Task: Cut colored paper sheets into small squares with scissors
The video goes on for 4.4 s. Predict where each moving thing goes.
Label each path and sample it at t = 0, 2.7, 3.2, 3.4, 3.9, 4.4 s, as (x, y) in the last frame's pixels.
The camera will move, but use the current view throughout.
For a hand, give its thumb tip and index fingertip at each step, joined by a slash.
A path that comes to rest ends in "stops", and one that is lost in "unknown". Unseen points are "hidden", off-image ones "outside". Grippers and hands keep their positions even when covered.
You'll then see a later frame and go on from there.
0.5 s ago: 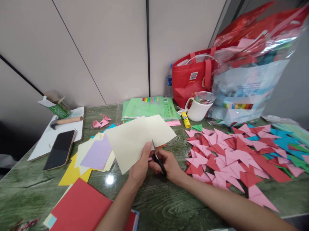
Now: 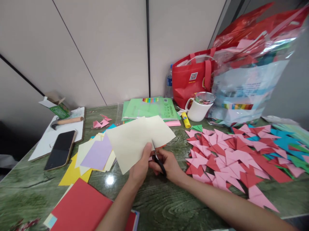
black-handled scissors: (156, 158) (159, 157) (159, 157) (158, 155) (154, 159) (152, 163)
cream paper sheet: hidden (148, 140) (140, 139) (137, 139) (129, 138) (92, 142)
small cream paper square: hidden hidden hidden hidden (164, 134) (127, 129)
right hand: (147, 166)/(149, 158) (148, 163)/(150, 156) (148, 161)/(150, 156) (148, 160)/(151, 157) (146, 166)/(146, 159) (145, 173)/(144, 164)

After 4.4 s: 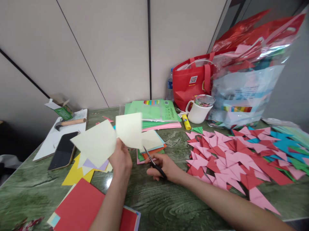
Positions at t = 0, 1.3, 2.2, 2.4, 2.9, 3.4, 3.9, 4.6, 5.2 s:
black-handled scissors: (153, 164) (168, 150) (171, 148) (171, 149) (170, 148) (171, 153) (164, 164) (165, 161) (172, 149)
cream paper sheet: (97, 142) (100, 160) stops
small cream paper square: (129, 130) (120, 138) (120, 138) (120, 138) (120, 138) (120, 138) (120, 138) (120, 138) hidden
creased cream paper sheet: (152, 140) (152, 140) (152, 140) (149, 138) (143, 134) (154, 131) (153, 136) (146, 148) (136, 131)
left hand: (121, 138)/(113, 135) (151, 147)/(146, 136) (146, 146)/(142, 135) (142, 143)/(140, 134) (134, 138)/(129, 132) (137, 136)/(142, 141) (131, 135)/(148, 137) (131, 135)/(138, 134) (133, 134)/(133, 128)
right hand: (147, 173)/(146, 164) (159, 150)/(160, 147) (164, 145)/(165, 143) (164, 145)/(164, 143) (161, 147)/(164, 143) (163, 149)/(170, 140) (164, 157)/(159, 156) (168, 156)/(162, 153) (163, 148)/(165, 142)

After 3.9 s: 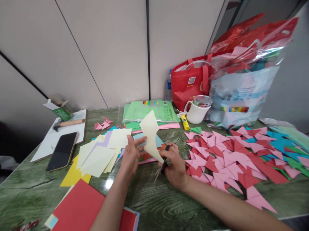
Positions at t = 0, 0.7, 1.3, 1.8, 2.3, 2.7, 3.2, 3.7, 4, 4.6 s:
black-handled scissors: (163, 164) (164, 161) (170, 150) (174, 148) (154, 166) (153, 166) (155, 163) stops
creased cream paper sheet: (151, 136) (144, 148) (135, 132) (144, 133) (128, 134) (132, 135) (140, 138) stops
left hand: (130, 136)/(147, 138) (130, 136)/(137, 134) (132, 135)/(132, 128) (147, 140)/(141, 131) (137, 137)/(131, 129) (139, 140)/(138, 135) (147, 146)/(145, 143) (147, 143)/(147, 147) (147, 143)/(147, 146) (146, 143)/(145, 143)
right hand: (163, 157)/(158, 156) (167, 157)/(160, 153) (162, 148)/(163, 142) (164, 143)/(168, 138) (147, 183)/(145, 167) (147, 180)/(146, 170) (150, 174)/(147, 160) (150, 178)/(149, 164) (149, 175)/(149, 164) (149, 175)/(149, 163)

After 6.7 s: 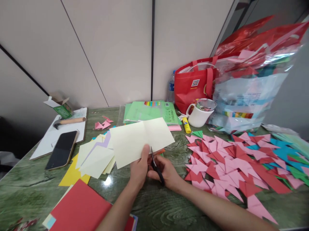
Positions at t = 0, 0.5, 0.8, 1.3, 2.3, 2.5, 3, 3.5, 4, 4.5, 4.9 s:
right hand: (147, 178)/(150, 167) (147, 176)/(150, 166) (147, 175)/(150, 166) (148, 176)/(150, 166) (148, 176)/(150, 166) (148, 176)/(150, 166) (148, 174)/(151, 167) (148, 174)/(149, 165) (148, 172)/(150, 165) stops

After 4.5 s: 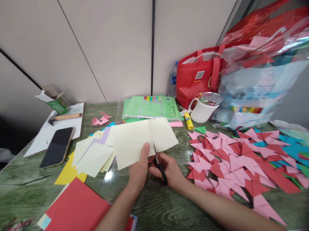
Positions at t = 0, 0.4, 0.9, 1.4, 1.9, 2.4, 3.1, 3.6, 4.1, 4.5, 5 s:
creased cream paper sheet: (144, 141) (144, 141) (144, 140) (144, 140) (148, 142) stops
left hand: (145, 146)/(140, 142) (145, 146)/(140, 141) (145, 146)/(141, 142) (145, 145)/(141, 142) (150, 147)/(147, 144) (150, 147)/(146, 144) (150, 147)/(147, 144) (150, 147)/(147, 143) stops

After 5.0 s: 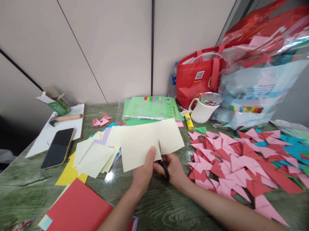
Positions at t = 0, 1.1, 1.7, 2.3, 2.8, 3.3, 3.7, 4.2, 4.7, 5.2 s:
black-handled scissors: (162, 163) (157, 165) (183, 150) (181, 147) (173, 148) (174, 150) (162, 158) (157, 164) stops
creased cream paper sheet: (151, 142) (132, 138) (140, 134) (152, 160) (144, 155) (153, 140) (133, 131) (133, 132) (133, 133) (138, 137)
left hand: (151, 149)/(145, 143) (142, 143)/(136, 138) (139, 138)/(138, 140) (147, 150)/(139, 163) unknown
right hand: (150, 167)/(155, 163) (148, 174)/(151, 164) (175, 148)/(175, 141) (174, 143)/(169, 141) (165, 147)/(163, 143) (170, 143)/(171, 142) (153, 164)/(154, 152) (150, 178)/(148, 165) (151, 180)/(146, 165) (153, 181)/(147, 164)

